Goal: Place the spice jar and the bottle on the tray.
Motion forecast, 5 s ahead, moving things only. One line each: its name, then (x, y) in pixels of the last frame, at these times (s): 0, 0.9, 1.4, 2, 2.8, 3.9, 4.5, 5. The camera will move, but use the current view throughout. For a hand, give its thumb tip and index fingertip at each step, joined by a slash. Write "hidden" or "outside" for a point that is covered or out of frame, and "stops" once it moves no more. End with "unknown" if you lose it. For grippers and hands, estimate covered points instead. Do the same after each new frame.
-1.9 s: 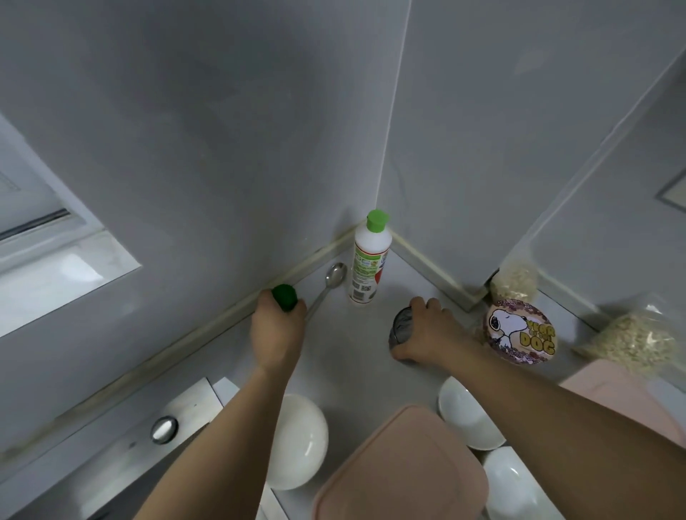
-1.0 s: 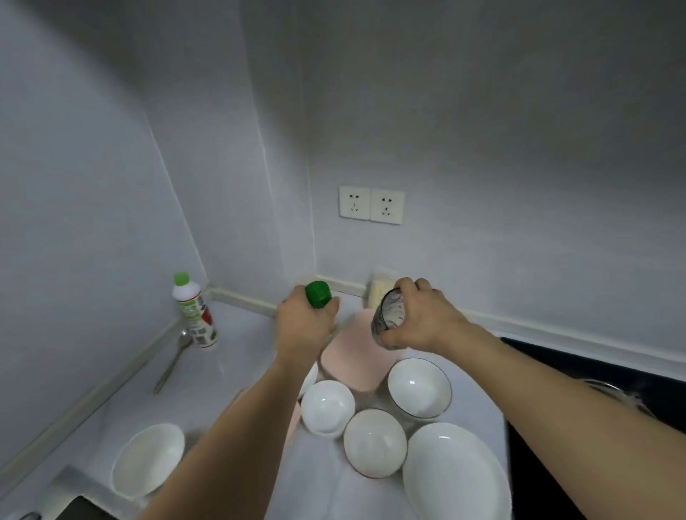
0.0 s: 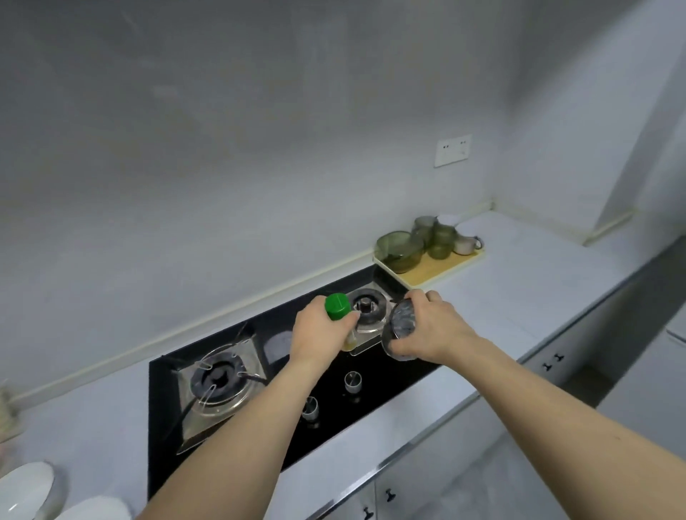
small spice jar with green cap: (341, 315) (419, 251) (423, 247) (412, 257) (408, 262) stops
smoky gray glass tumbler: (401, 328) (455, 261) (439, 260) (428, 266) (419, 271) stops
left hand: (357, 309)/(342, 312) (430, 246)/(420, 245) (431, 245)/(422, 244) (422, 256)/(412, 255) (414, 263)/(405, 260) (416, 259)/(402, 258) (384, 267)/(366, 261) (280, 380)/(247, 378)
right hand: (391, 348)/(405, 297) (458, 255)/(464, 235) (444, 249)/(448, 231) (434, 253)/(435, 236) (422, 264)/(423, 231) (429, 251)/(427, 225) (402, 256)/(396, 234) (310, 344)/(289, 305)

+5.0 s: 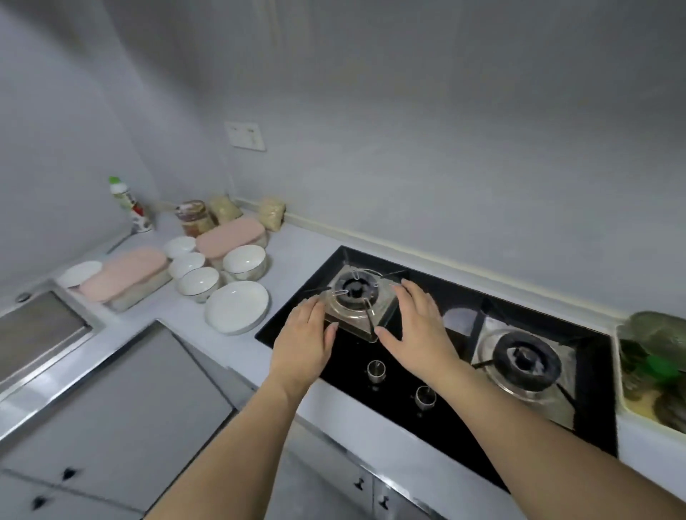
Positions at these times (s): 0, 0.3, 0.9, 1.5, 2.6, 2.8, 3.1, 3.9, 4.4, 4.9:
white bottle with green cap: (130, 206) (130, 206) (130, 206) (130, 206) (125, 199) (124, 200) (130, 188) (168, 137) (312, 202) (551, 368)
metal spoon: (121, 240) (121, 240) (121, 240) (121, 240) (122, 225) (123, 224) (119, 236) (147, 176) (281, 219) (447, 317)
left hand: (335, 323)/(323, 300) (195, 338)/(184, 319) (129, 293)/(120, 282) (78, 227)/(76, 222) (121, 233)/(121, 235) (118, 232)/(124, 235) (124, 239)/(123, 242) (157, 185)/(155, 184) (290, 222)/(290, 222) (452, 319)/(452, 319)
right hand: (377, 323)/(394, 279) (243, 337)/(259, 291) (173, 286)/(182, 255) (129, 218)/(137, 199) (112, 204)/(122, 193) (112, 205)/(121, 194) (118, 192)/(128, 182) (151, 139)/(168, 131) (279, 195)/(304, 192) (503, 342)/(555, 357)

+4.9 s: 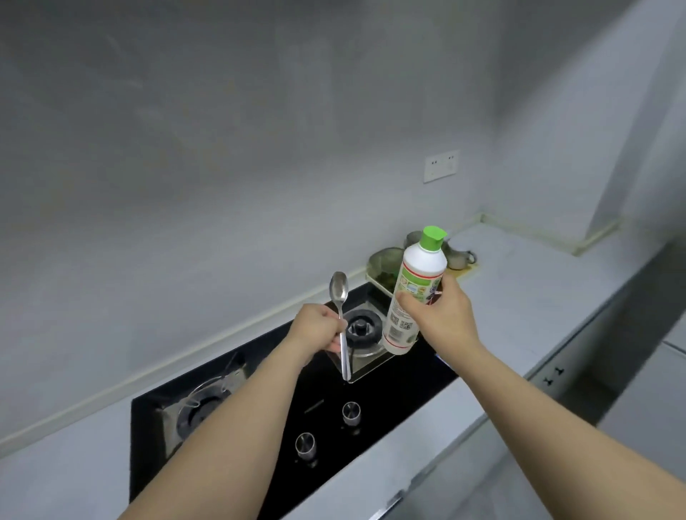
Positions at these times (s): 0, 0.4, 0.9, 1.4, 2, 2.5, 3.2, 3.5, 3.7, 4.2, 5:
white bottle with green cap: (415, 291) (487, 246) (502, 235) (494, 222) (490, 221) (488, 224) (478, 226) (465, 235) (463, 234) (459, 240) (461, 241)
metal spoon: (342, 325) (415, 293) (456, 274) (458, 262) (444, 261) (433, 260) (443, 256) stops
left hand: (341, 325)/(340, 326) (416, 289)/(415, 293) (456, 275)/(457, 278) (456, 270)/(460, 272) (444, 265)/(438, 269) (450, 278)/(442, 281) (460, 295)/(452, 295) (452, 285)/(443, 285) (451, 284)/(443, 281) (451, 274)/(448, 265) (457, 263)/(451, 261)
right hand: (399, 294)/(417, 280) (475, 245)/(492, 239) (495, 232)/(506, 228) (491, 222)/(497, 219) (488, 222)/(491, 217) (485, 225)/(488, 219) (475, 229)/(478, 223) (463, 238)/(464, 230) (460, 238)/(461, 229) (456, 245)/(458, 233) (470, 242)/(473, 238)

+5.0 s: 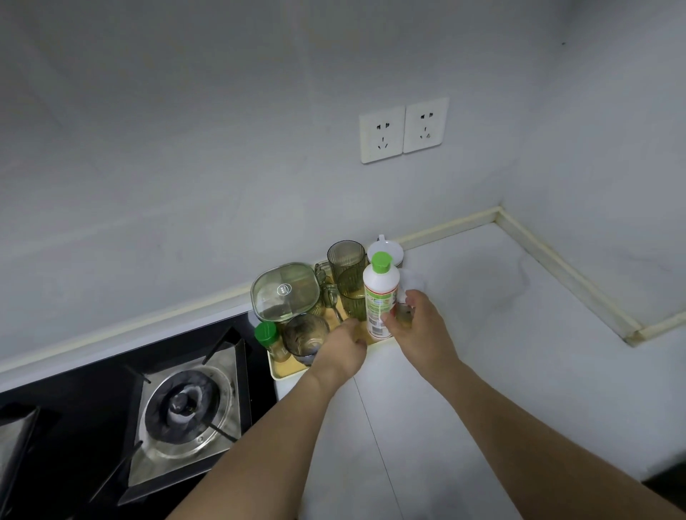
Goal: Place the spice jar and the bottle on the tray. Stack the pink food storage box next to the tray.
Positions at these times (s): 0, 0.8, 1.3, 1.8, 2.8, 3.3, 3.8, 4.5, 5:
left hand: (360, 338)/(360, 324) (231, 364)/(232, 346) outside outside unknown
right hand: (385, 313)/(401, 299) (303, 348)/(320, 327) outside/(38, 509) outside outside outside outside outside outside

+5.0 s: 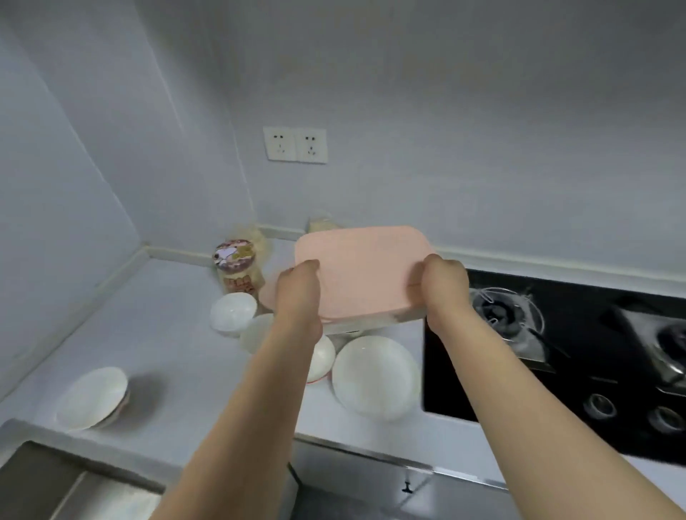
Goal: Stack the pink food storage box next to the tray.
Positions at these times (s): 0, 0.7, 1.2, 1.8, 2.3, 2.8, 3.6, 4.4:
food storage box with pink lid: (367, 273) outside outside outside outside outside outside outside
left hand: (318, 260)/(314, 263) outside outside outside outside outside outside outside
right hand: (433, 265)/(428, 264) outside outside outside outside outside outside outside

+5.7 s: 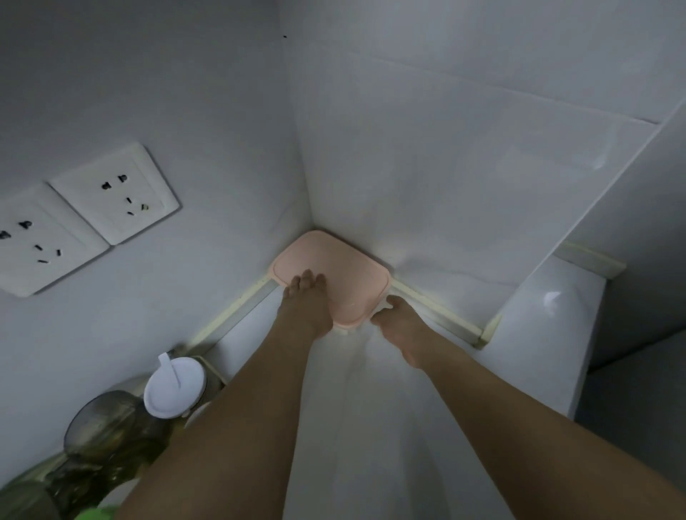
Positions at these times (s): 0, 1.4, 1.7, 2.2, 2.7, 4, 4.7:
food storage box with pink lid: (331, 276) (316, 478) (316, 478) hidden hidden hidden hidden
left hand: (316, 309)/(316, 267) outside unknown
right hand: (377, 316)/(383, 301) outside unknown

